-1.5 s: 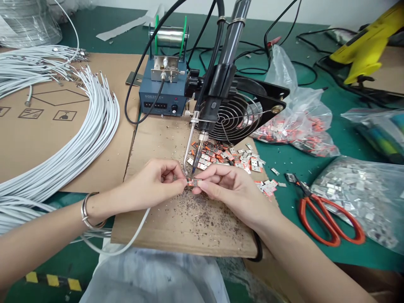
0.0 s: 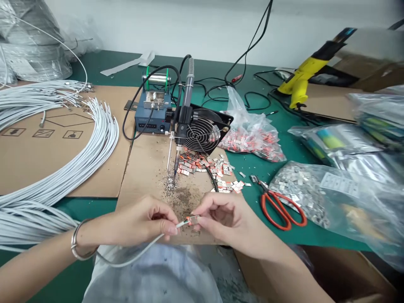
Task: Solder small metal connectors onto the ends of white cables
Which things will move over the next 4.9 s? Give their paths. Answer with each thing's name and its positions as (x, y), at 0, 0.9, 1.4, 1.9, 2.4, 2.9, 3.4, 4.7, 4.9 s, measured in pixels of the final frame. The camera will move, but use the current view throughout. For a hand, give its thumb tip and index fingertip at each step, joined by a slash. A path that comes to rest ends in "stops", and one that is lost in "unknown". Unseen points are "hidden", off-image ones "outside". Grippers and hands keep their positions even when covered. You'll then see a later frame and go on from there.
white cable: hidden hidden (43, 125) (150, 248) (157, 270) (149, 262) (152, 259) (154, 250) (149, 246)
left hand: (179, 229)/(177, 243) (70, 174)/(71, 178) (44, 162)/(75, 168) (151, 252)/(159, 258) (168, 284)/(154, 276) (151, 274)/(149, 276) (157, 265)/(151, 268) (155, 246)/(157, 252) (153, 244)/(154, 250)

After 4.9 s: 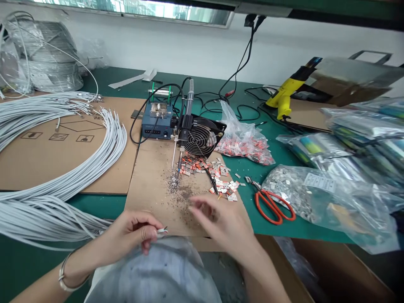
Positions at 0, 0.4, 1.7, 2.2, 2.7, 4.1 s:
white cable: (159, 231) (132, 225) (137, 204) stops
left hand: (163, 228)/(162, 236) (159, 202)/(151, 208) (176, 181)/(178, 183) stops
right hand: (192, 206)/(187, 201) (186, 172)/(187, 173) (179, 177)/(181, 177) stops

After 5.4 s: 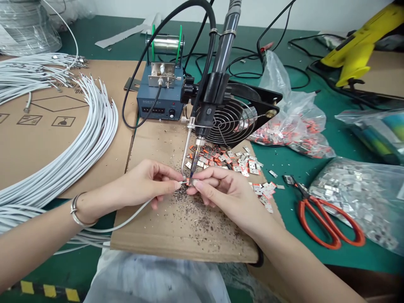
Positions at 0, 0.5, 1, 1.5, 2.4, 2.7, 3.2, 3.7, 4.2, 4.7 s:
left hand: (183, 186)/(186, 188) (183, 187)/(186, 190) (183, 187)/(186, 192) (183, 187)/(187, 192) (185, 186)/(186, 191) (185, 186)/(186, 192) (183, 186)/(186, 190) (184, 187)/(182, 194) (186, 189)/(184, 194) (185, 192)/(183, 197)
right hand: (191, 182)/(190, 180) (191, 184)/(190, 183) (192, 184)/(190, 182) (192, 185)/(191, 182) (192, 185)/(191, 185) (194, 186)/(192, 186) (192, 186)/(190, 184) (191, 185)/(192, 185) (193, 186)/(193, 186) (191, 188)/(191, 190)

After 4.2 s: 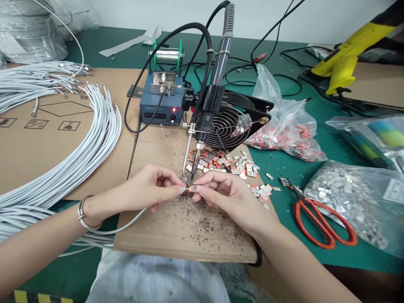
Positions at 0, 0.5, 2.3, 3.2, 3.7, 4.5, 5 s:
white cable: hidden hidden hidden (178, 292) outside (184, 286) (164, 266)
left hand: (188, 190)/(186, 195) (186, 193)/(184, 198) outside outside (178, 294)/outside (179, 282)/(166, 297) (170, 270)/(173, 277)
right hand: (194, 187)/(194, 187) (192, 189)/(193, 191) outside/(241, 285) (205, 283)/(201, 290) outside (187, 291)/outside (314, 227)/(303, 217)

